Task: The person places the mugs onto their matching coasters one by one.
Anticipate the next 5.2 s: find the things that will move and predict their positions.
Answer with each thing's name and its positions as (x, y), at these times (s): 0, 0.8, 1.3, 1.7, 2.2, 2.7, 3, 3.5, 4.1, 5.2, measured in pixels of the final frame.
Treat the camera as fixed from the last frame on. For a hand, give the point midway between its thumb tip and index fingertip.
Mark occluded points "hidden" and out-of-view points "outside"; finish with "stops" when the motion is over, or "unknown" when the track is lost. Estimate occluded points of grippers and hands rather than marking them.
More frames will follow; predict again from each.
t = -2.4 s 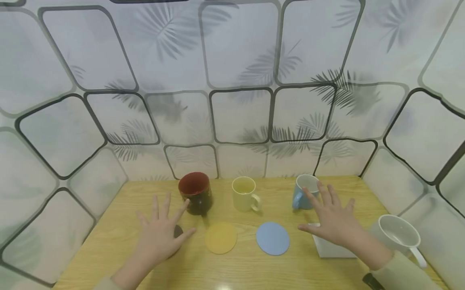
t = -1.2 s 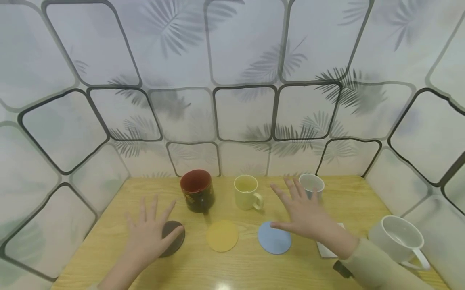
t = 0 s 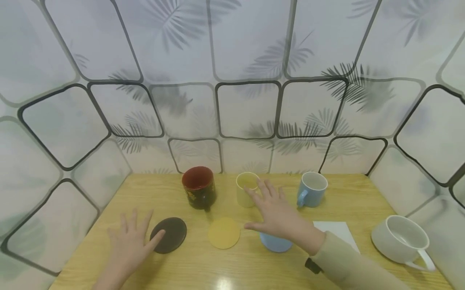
left hand: (159, 221) (156, 230) (160, 234) (161, 236) stops
right hand: (245, 205) (232, 209) (226, 210) (222, 211) (218, 211) (211, 209) (209, 209) (204, 207) (201, 209) (199, 211)

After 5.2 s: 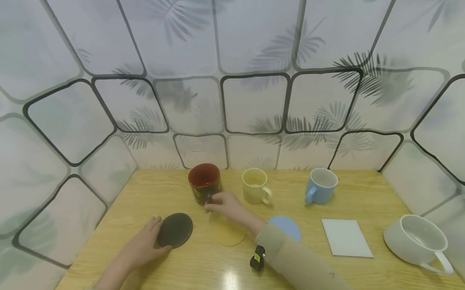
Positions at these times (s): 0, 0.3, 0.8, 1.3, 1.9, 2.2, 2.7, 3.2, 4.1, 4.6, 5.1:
black mug with red interior: (206, 184) (206, 187) (207, 189) (208, 191) (205, 194) (199, 196) (194, 199) (186, 202) (176, 207) (174, 210) (174, 214)
right hand: (205, 208) (203, 213) (200, 215) (198, 216) (194, 220) (189, 226) (180, 230) (172, 233) (163, 241) (160, 247) (169, 254)

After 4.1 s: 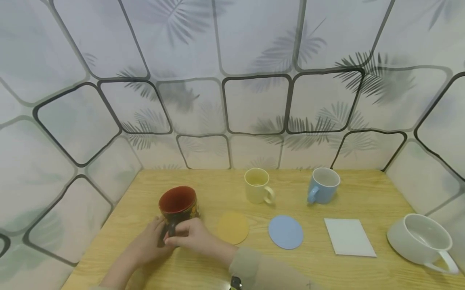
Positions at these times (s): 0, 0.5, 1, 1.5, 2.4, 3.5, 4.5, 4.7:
black mug with red interior: (179, 207) (177, 210) (177, 214) (177, 213) (173, 215) stops
right hand: (166, 241) (164, 246) (172, 254) (165, 250) (157, 253) (154, 252) (159, 251) (161, 249)

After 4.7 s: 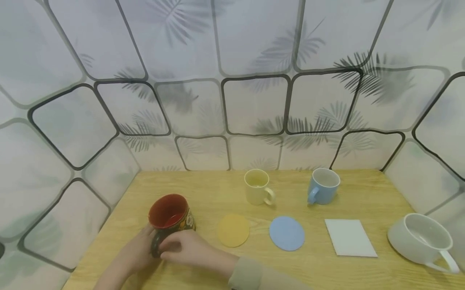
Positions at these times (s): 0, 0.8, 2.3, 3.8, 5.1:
left hand: (166, 237) (165, 232) (147, 216) (188, 222) (215, 231)
right hand: (160, 253) (178, 237) (217, 201) (251, 184) (274, 183)

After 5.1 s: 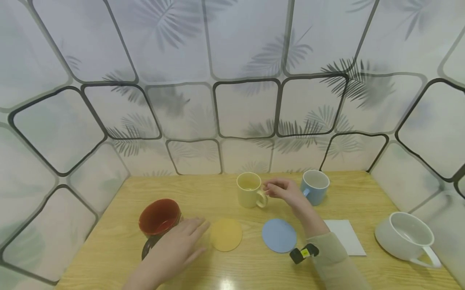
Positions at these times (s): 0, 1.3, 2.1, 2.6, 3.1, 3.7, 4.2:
right hand: (266, 185) (267, 192) (263, 194) (259, 196) (258, 196) (256, 202) (254, 205)

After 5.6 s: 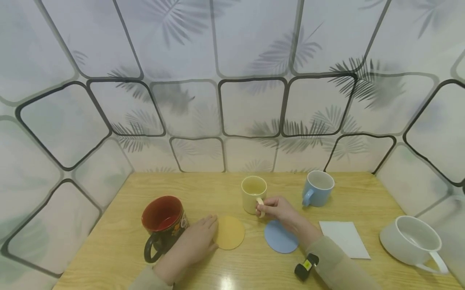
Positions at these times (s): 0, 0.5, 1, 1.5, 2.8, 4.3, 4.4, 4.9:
pale yellow mug: (254, 195) (253, 196) (253, 195) (252, 195) (246, 204) (232, 217) (232, 218) (230, 221)
right hand: (256, 209) (253, 211) (251, 210) (249, 212) (241, 221) (226, 234) (225, 235) (222, 239)

